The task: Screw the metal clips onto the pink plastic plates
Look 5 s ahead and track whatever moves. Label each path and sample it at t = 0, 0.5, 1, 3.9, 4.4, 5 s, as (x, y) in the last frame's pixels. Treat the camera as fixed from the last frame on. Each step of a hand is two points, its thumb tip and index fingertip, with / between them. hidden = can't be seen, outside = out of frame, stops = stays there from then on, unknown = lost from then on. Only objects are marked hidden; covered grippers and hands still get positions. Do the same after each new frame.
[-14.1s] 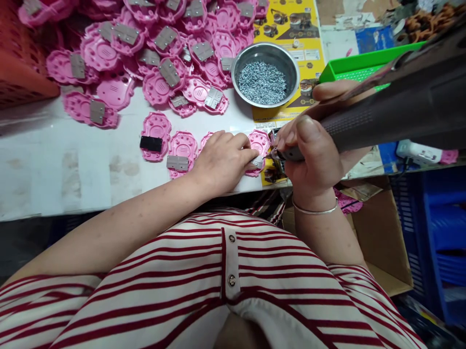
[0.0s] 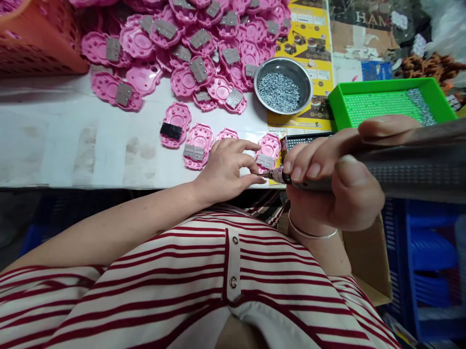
electric screwdriver: hidden (370, 166) (358, 161) hidden (348, 135) (344, 119)
pink plastic plate with metal clip: (225, 145) (223, 150) (234, 151) (245, 155) stops
left hand: (262, 177)/(257, 175) (225, 168)/(228, 144) (234, 174)/(233, 156) (248, 160)/(244, 159) (245, 158)/(244, 160) (243, 159)/(244, 164)

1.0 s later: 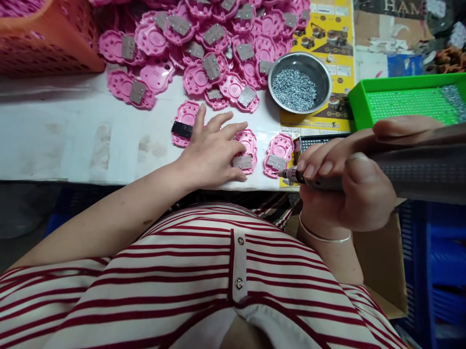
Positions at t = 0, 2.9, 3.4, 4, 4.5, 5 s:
electric screwdriver: (393, 173) hidden (377, 140) (373, 122) (393, 127) (398, 133)
pink plastic plate with metal clip: (243, 152) (255, 157) stops
left hand: (242, 175)/(242, 157) (258, 161)/(254, 160) (255, 159)/(253, 161) (252, 161)/(253, 166) (256, 161)/(253, 163) (256, 162)/(255, 157)

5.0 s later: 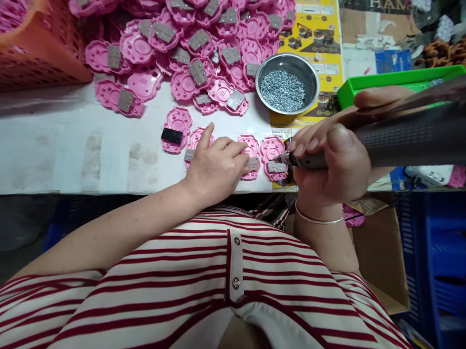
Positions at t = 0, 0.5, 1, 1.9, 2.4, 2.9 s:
electric screwdriver: (376, 133) (381, 138) (371, 128) (356, 82) (417, 139) (432, 155)
left hand: (248, 163)/(248, 159) (245, 161)/(244, 156) (238, 157)/(243, 157) (238, 154)/(241, 162) (241, 160)/(243, 161) (244, 177)/(241, 160)

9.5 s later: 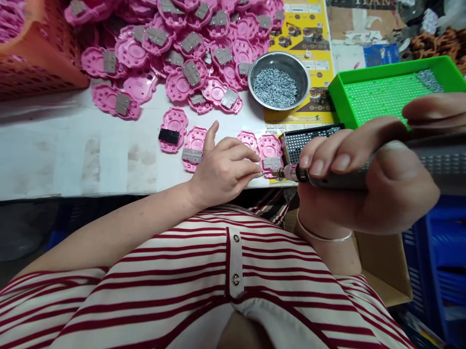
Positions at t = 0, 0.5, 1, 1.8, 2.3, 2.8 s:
electric screwdriver: hidden (362, 157) (337, 144) hidden hidden (336, 151)
left hand: (261, 169)/(258, 173) (243, 172)/(242, 175) (248, 169)/(244, 172) (247, 170)/(245, 171) (247, 170)/(246, 173) (247, 166)/(246, 171)

